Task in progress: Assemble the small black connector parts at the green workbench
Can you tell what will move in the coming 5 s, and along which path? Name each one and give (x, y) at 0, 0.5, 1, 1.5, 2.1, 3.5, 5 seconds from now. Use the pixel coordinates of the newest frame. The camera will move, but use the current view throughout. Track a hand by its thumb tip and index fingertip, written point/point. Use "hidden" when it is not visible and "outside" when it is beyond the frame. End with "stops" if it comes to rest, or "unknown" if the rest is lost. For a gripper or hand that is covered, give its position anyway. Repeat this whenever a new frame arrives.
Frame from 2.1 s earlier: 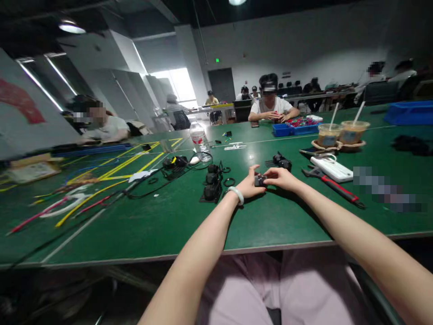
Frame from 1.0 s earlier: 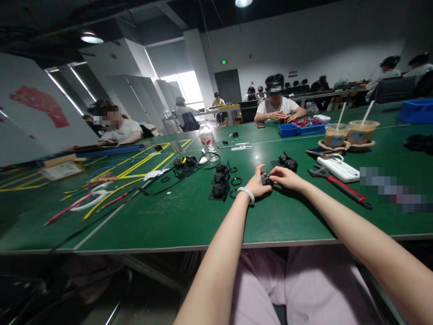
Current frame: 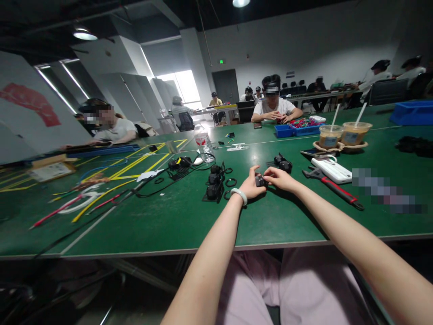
right hand: (265, 179)/(264, 177) (269, 187)/(265, 177) (268, 186)/(265, 178) (268, 182)/(264, 179) (267, 180)/(264, 179) (267, 182)/(265, 178) (269, 187)/(266, 177)

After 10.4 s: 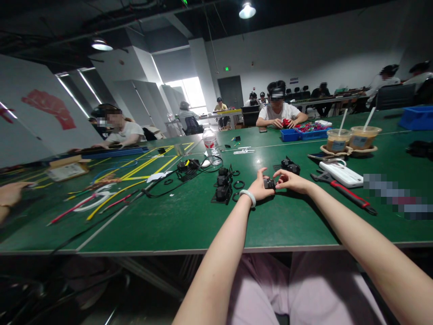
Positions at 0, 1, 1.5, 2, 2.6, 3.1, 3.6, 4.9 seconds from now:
right hand: (278, 188)/(274, 179) (277, 185)/(274, 181) (276, 183)/(274, 182) (277, 181)/(275, 184) (274, 177)/(277, 187) (277, 182)/(273, 175) (277, 188)/(274, 179) (277, 187)/(274, 179)

